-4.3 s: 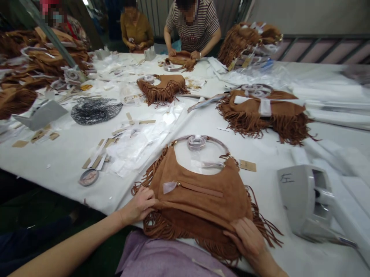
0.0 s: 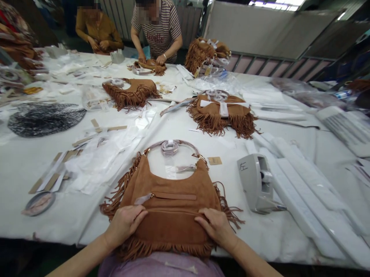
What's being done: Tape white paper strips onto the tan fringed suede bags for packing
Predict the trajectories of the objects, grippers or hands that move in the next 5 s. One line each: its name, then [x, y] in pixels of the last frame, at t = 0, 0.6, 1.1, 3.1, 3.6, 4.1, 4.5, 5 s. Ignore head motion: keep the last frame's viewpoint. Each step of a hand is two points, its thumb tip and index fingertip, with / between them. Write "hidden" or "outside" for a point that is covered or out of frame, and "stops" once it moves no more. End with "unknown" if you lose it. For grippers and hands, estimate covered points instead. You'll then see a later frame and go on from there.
tan fringed suede bag: [171, 205] [172, 204] [171, 200] hidden hidden [171, 197] [164, 200] [168, 200]
left hand: [145, 212]/[144, 213] [145, 212]/[157, 203] [144, 209]/[155, 201] unknown
right hand: [198, 218]/[200, 215] [195, 206]/[197, 208] [196, 201]/[195, 205] unknown

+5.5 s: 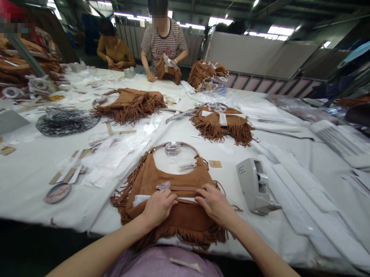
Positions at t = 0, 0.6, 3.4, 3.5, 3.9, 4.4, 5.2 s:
tan fringed suede bag: [172, 195] [174, 194] [174, 187] [176, 189] [173, 194] stops
long white padding strip: [173, 200] [177, 200] [149, 192] [151, 193] [177, 196] stops
left hand: [176, 201]/[175, 200] [177, 212]/[172, 201] [174, 210]/[181, 196] [172, 210]/[180, 195] stops
right hand: [197, 198]/[197, 197] [187, 206]/[191, 207] unknown

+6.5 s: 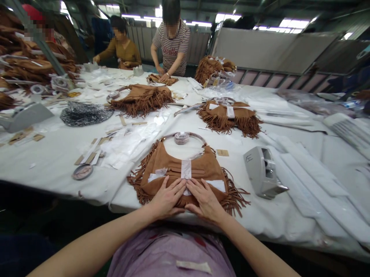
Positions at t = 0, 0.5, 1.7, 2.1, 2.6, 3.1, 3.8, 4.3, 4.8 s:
left hand: [185, 210]/[188, 185] [171, 204]/[188, 187] [176, 200]/[188, 186] [182, 202]/[192, 188] [180, 205]/[191, 188] [180, 205]/[190, 189] [176, 203]/[188, 190] [185, 208]/[189, 188] [182, 203]/[190, 194]
right hand: [187, 203]/[185, 184] [208, 206]/[194, 198] [188, 211]/[188, 211] [205, 213]/[204, 214] [195, 230]/[196, 222] [195, 215]/[193, 220] [194, 226]/[183, 221] [189, 228]/[183, 228] [194, 219]/[187, 215]

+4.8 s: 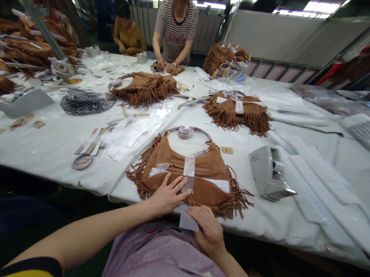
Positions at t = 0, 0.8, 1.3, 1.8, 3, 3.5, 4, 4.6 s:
long white padding strip: [189, 178] [191, 175] [191, 172] [191, 174] [191, 171] [188, 168] [189, 174] [189, 175]
translucent white paper band: [188, 175] [189, 171] [191, 168] [190, 170] [190, 172] [189, 176] [189, 169] [189, 174]
left hand: [182, 201]/[192, 192] [186, 207]/[190, 201] [181, 192]/[185, 179] [182, 182]/[190, 178] [187, 185]/[193, 185] [186, 185]/[192, 184] [184, 188]/[192, 185] [179, 200]/[189, 191]
right hand: [194, 219]/[187, 215] [198, 199]/[189, 198] [198, 201]/[190, 204] [200, 211]/[190, 203] [195, 160]/[192, 156] [182, 150]/[181, 144] [202, 192]/[187, 181] [189, 207]/[184, 206]

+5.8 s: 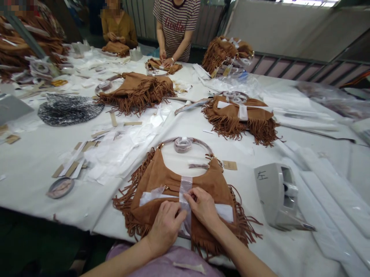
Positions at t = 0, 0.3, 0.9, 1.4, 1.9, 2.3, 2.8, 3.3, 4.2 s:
translucent white paper band: [186, 202] [185, 200] [185, 192] [187, 200] [186, 202] [186, 201] [186, 201] [188, 198] [186, 197]
piece of clear tape: hidden hidden hidden hidden hidden [310, 220] [312, 252] [302, 244] [186, 190]
left hand: [180, 215]/[185, 212] [190, 243]/[191, 212] [189, 247]/[193, 213] [190, 248]/[195, 218] [192, 252]/[196, 220] [188, 243]/[194, 220] [189, 246]/[194, 219] [186, 244]/[194, 216] [190, 248]/[191, 212]
right hand: [186, 192]/[189, 197] [186, 192]/[189, 198] [180, 213]/[180, 193] [328, 221]/[319, 213] [312, 220]/[302, 222] [313, 219]/[309, 221] [315, 251]/[305, 252] [300, 245]/[296, 247] [188, 187]/[187, 189]

